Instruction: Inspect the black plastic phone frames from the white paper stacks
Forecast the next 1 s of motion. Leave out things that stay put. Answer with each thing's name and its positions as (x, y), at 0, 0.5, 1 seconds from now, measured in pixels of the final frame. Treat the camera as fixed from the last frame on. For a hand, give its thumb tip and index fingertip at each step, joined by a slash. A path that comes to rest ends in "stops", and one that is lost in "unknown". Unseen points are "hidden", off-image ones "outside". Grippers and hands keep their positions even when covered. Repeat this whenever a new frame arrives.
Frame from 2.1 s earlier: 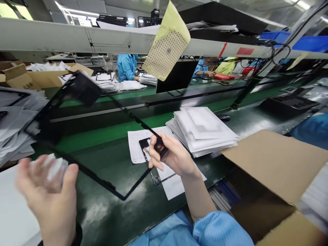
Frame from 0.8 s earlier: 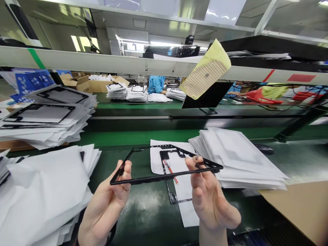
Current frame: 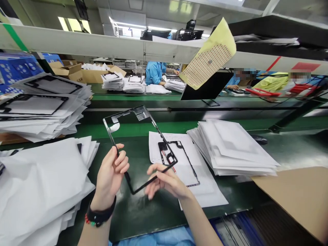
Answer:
black plastic frame: (139, 147) (147, 154) (148, 151)
left hand: (119, 146)/(123, 147) (127, 152)/(128, 143) (125, 165)/(125, 154)
right hand: (160, 171)/(154, 174) (164, 162)/(159, 162) (165, 162)/(161, 160)

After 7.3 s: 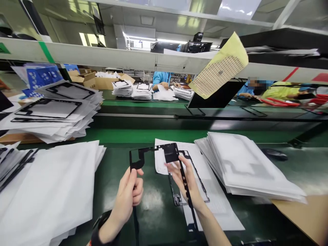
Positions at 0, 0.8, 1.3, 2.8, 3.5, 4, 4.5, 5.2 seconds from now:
black plastic frame: (161, 191) (174, 204) (173, 183) (140, 182) (139, 192) (138, 148) (160, 164) (166, 170)
left hand: (135, 166)/(140, 174) (139, 234)/(157, 190) (140, 182)/(143, 159) (53, 177)/(100, 169) unknown
right hand: (178, 174)/(179, 159) (197, 186)/(195, 187) (199, 183)/(190, 183) (196, 193)/(194, 187) (198, 231)/(186, 217) (194, 155)/(181, 153) (222, 190)/(200, 165) (229, 184)/(197, 156)

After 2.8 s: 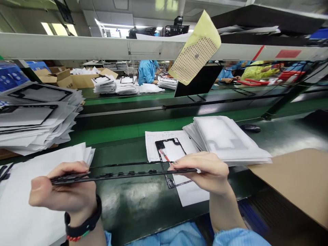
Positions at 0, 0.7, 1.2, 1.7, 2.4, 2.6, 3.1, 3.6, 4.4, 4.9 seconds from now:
black plastic frame: (126, 173) (122, 181) (123, 142) (144, 154) (145, 159) (94, 177) (116, 173) (115, 170) (155, 177) outside
right hand: (178, 172)/(174, 167) (176, 203)/(165, 194) (176, 139)/(165, 140) (197, 164)/(178, 146) (204, 158)/(178, 139) (176, 154)/(164, 156) (180, 149)/(177, 161) (147, 167)/(140, 161) (177, 167)/(169, 168) (155, 157)/(150, 159)

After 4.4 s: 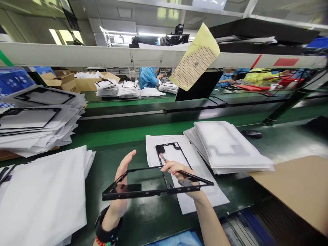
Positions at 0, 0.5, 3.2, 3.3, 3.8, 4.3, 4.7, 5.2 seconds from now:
black plastic frame: (154, 183) outside (15, 195) (15, 195) hidden hidden hidden hidden
black plastic frame: hidden hidden hidden hidden (145, 164) (137, 173) (150, 188) (138, 179)
white foam sleeve: (228, 145) (228, 145) (135, 179) (136, 176) (90, 190) outside stops
left hand: (128, 173)/(134, 159) outside unknown
right hand: (175, 173)/(168, 173) (154, 162)/(149, 164) (155, 186)/(150, 193) (157, 183)/(151, 191) (161, 146)/(160, 144) (161, 160)/(160, 157) (163, 168)/(163, 167) (166, 170)/(160, 172)

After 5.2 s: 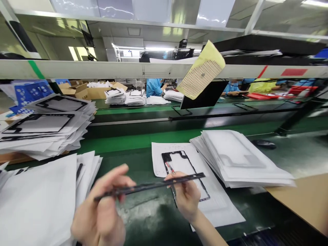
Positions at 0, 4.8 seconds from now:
black plastic frame: (151, 186) (142, 137)
left hand: (119, 181)/(110, 158) (130, 164)/(124, 151)
right hand: (177, 179)/(171, 180) (196, 149)/(193, 158)

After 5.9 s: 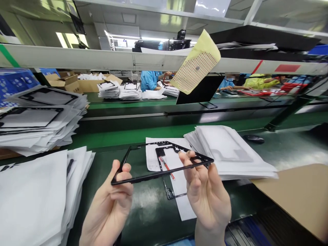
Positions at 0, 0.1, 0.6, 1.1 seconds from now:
black plastic frame: (159, 163) (162, 163) (140, 167) (129, 179)
left hand: (113, 173)/(114, 170) (116, 176)/(121, 170) (126, 176)/(127, 171) (70, 176)/(92, 176)
right hand: (208, 163)/(192, 153) (202, 162)/(185, 153) (173, 169)/(170, 177) (193, 160)/(185, 181)

